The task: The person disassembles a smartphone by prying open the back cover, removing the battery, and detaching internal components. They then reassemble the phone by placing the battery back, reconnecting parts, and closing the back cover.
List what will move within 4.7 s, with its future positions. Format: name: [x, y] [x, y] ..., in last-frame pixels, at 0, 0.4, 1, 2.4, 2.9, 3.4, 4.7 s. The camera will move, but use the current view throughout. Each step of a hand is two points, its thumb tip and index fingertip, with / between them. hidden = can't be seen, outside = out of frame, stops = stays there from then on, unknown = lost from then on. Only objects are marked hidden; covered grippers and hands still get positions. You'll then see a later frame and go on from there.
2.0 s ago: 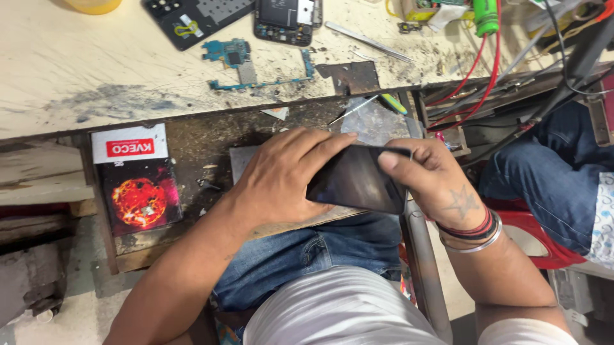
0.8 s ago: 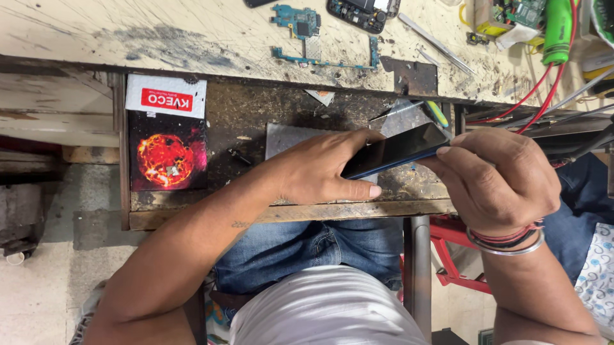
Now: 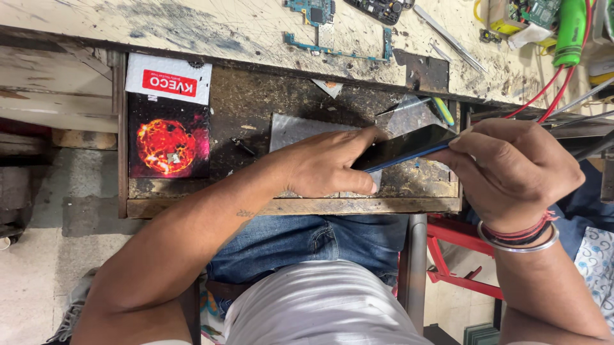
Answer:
smartphone body with battery and orange flex cable: [401, 149] [399, 151] [398, 154] [396, 161] [407, 136] [372, 128] [329, 104]
black plastic phone midframe: hidden hidden hidden hidden hidden [373, 127] [329, 105]
left hand: [374, 190]/[378, 144] [370, 191]/[379, 143] [368, 193]/[380, 149] [360, 192]/[383, 159] [378, 152]/[386, 161] [358, 98]/[394, 130] [280, 54]/[348, 47]
right hand: [437, 147]/[461, 135] [425, 154]/[462, 139] [424, 157]/[462, 144] [419, 162]/[448, 150] [416, 141]/[451, 122] [417, 108]/[440, 93] [359, 148]/[372, 142]

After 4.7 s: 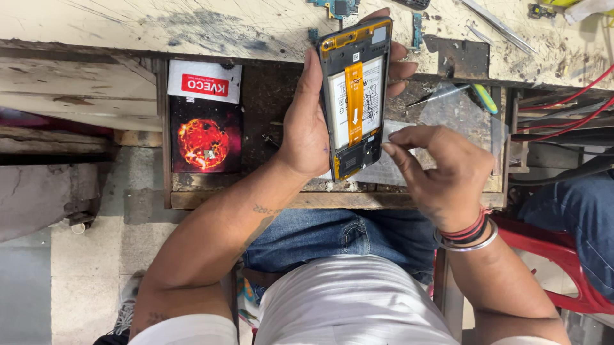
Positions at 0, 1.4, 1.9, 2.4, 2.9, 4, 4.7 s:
smartphone body with battery and orange flex cable: [356, 99] [362, 100] [345, 94] [343, 97] [350, 103] [355, 108] [355, 112]
black plastic phone midframe: [356, 100] [364, 101] [345, 95] [344, 98] [352, 104] [357, 109] [358, 114]
left hand: [305, 52]/[375, 39] [319, 65]/[376, 42] [286, 60]/[357, 30] [280, 79]/[354, 31] [299, 116]/[361, 33] [311, 131]/[366, 36] [328, 137]/[361, 38]
right hand: [389, 142]/[402, 136] [377, 140]/[386, 134] [436, 143]/[441, 125] [481, 155]/[459, 119] [518, 153]/[473, 108] [518, 133]/[467, 104] [510, 110]/[454, 93]

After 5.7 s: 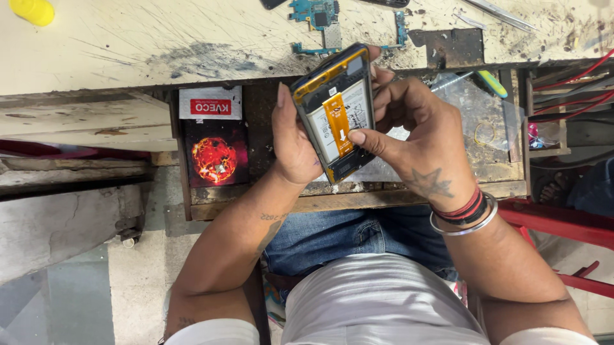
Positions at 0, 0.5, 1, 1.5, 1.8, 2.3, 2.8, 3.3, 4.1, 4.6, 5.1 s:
smartphone body with battery and orange flex cable: [337, 115] [340, 120] [342, 121] [335, 118] [330, 114] [325, 115] [321, 113] [317, 108] [310, 104] stops
black plastic phone midframe: [337, 116] [341, 121] [342, 122] [335, 119] [330, 115] [325, 115] [321, 113] [317, 109] [311, 105] stops
left hand: [272, 84]/[363, 61] [283, 85]/[374, 69] [280, 85]/[374, 68] [273, 79]/[366, 63] [261, 79]/[352, 55] [257, 79]/[349, 55] [246, 87]/[337, 53] [234, 89]/[329, 50] [222, 94]/[309, 37] [218, 88]/[305, 32] [219, 94]/[300, 35]
right hand: [352, 136]/[376, 113] [357, 137]/[389, 131] [360, 164]/[387, 142] [359, 159]/[387, 148] [363, 161]/[382, 146] [365, 158]/[382, 149] [364, 160]/[381, 145] [368, 149]/[380, 140] [362, 150]/[368, 152] [362, 150]/[364, 154] [357, 153]/[352, 157]

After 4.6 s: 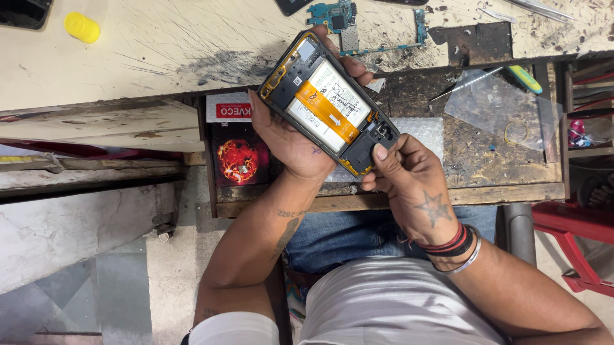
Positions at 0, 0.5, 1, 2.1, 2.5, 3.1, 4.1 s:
smartphone body with battery and orange flex cable: [327, 104] [325, 106] [327, 109] [326, 111] [336, 116] stops
black plastic phone midframe: [328, 105] [326, 107] [328, 109] [329, 112] [337, 116] stops
left hand: [240, 94]/[322, 36] [241, 99]/[318, 39] [237, 105]/[312, 40] [241, 86]/[325, 42] [258, 68]/[346, 42] [269, 66]/[356, 47] [266, 68]/[355, 48]
right hand: [382, 151]/[384, 154] [376, 154]/[371, 157] [369, 165]/[371, 156] [394, 169]/[410, 149] [398, 163]/[394, 146] [408, 159]/[391, 149] [416, 145]/[416, 132]

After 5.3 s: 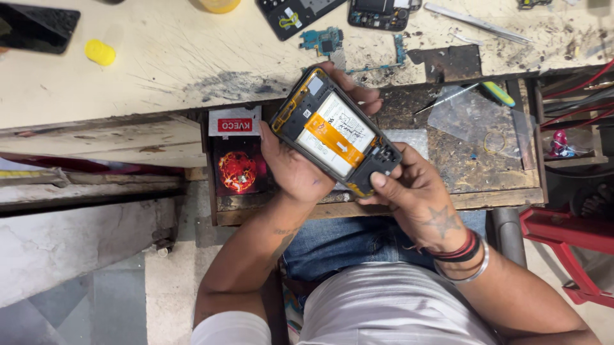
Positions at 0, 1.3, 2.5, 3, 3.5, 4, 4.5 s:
smartphone body with battery and orange flex cable: [335, 132] [402, 184] [405, 198] [401, 193] [398, 191] [397, 192] [392, 190]
black plastic phone midframe: [336, 133] [399, 185] [400, 198] [395, 194] [393, 193] stops
left hand: [249, 122]/[330, 73] [363, 188]/[412, 180] [363, 199]/[410, 193] [359, 195]/[409, 188] [356, 194]/[406, 187] [354, 195]/[403, 187] [353, 197]/[402, 191]
right hand: [380, 174]/[376, 155] [426, 163]/[441, 131] [427, 164]/[440, 154] [418, 167]/[429, 160] [416, 164]/[423, 168] [410, 176]/[418, 169] [408, 185]/[417, 177]

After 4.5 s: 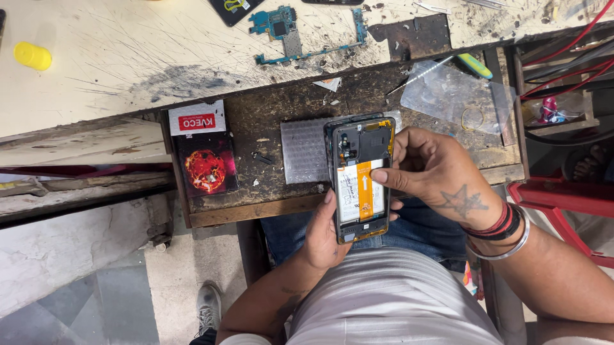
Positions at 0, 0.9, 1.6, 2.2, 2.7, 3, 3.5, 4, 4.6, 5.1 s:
smartphone body with battery and orange flex cable: [359, 182] [328, 162] [335, 134] stops
black plastic phone midframe: [363, 180] [415, 165] [444, 138] [409, 145] [394, 128] [411, 134] [382, 149] [383, 152] [382, 147] [382, 146]
left hand: [327, 187]/[378, 177] [332, 175]/[339, 147] [352, 205]/[366, 174] [388, 161]/[394, 134] [421, 166]/[384, 112] [374, 143]/[332, 105] [365, 119]/[375, 90] [363, 120]/[374, 92] [366, 122]/[371, 90] [370, 124]/[373, 93]
right hand: [381, 173]/[390, 163] [434, 160]/[443, 147] [463, 136]/[479, 128] [426, 131]/[436, 112] [414, 189]/[426, 151] [441, 169]/[442, 144] [417, 153]/[403, 117] [415, 145]/[407, 131] [413, 141]/[400, 132] [412, 132]/[399, 133]

